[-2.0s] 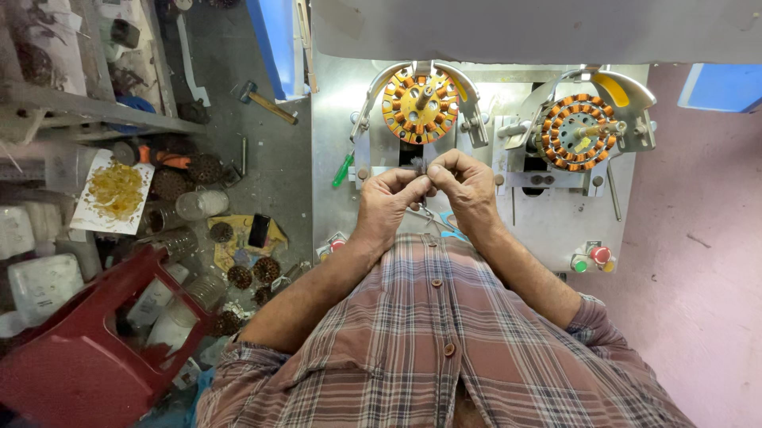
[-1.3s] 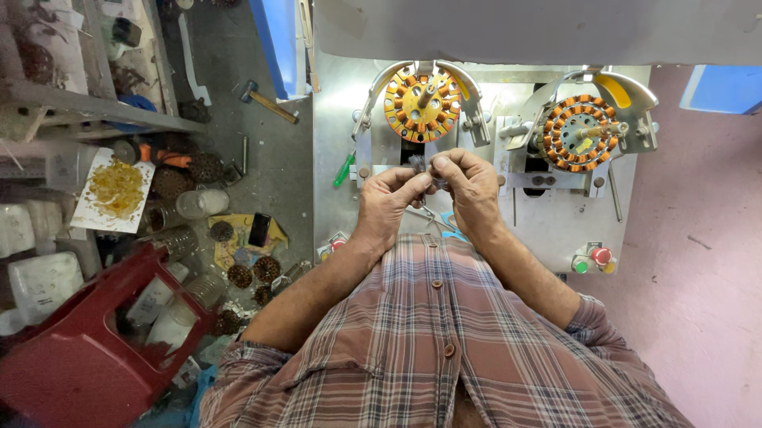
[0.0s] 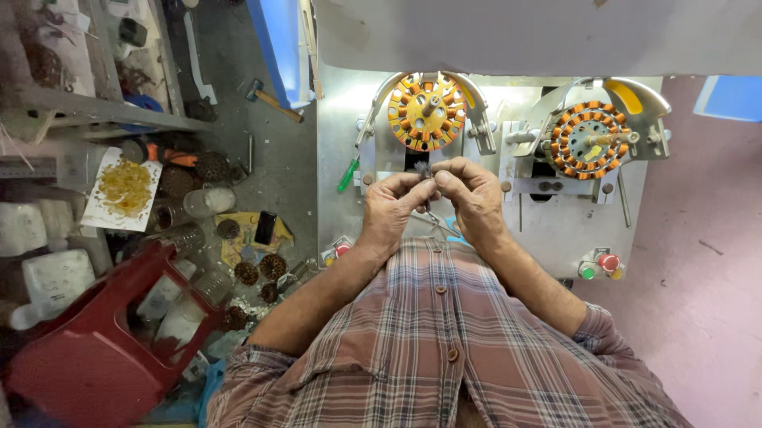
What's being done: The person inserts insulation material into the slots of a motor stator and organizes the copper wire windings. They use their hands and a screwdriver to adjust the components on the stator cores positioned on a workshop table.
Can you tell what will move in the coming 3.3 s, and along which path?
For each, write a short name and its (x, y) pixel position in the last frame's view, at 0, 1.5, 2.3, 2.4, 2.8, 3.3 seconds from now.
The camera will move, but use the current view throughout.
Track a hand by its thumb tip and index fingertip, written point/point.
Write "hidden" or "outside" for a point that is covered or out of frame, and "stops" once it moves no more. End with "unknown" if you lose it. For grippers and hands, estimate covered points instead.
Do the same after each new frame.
bunch of small grey insulation strips: (423, 170) (333, 207) (322, 206) stops
left hand: (428, 185)/(431, 183) (343, 198)/(337, 201) (330, 196)/(326, 201) stops
right hand: (444, 178)/(436, 172) (476, 105)/(476, 95) (481, 90)/(481, 87) stops

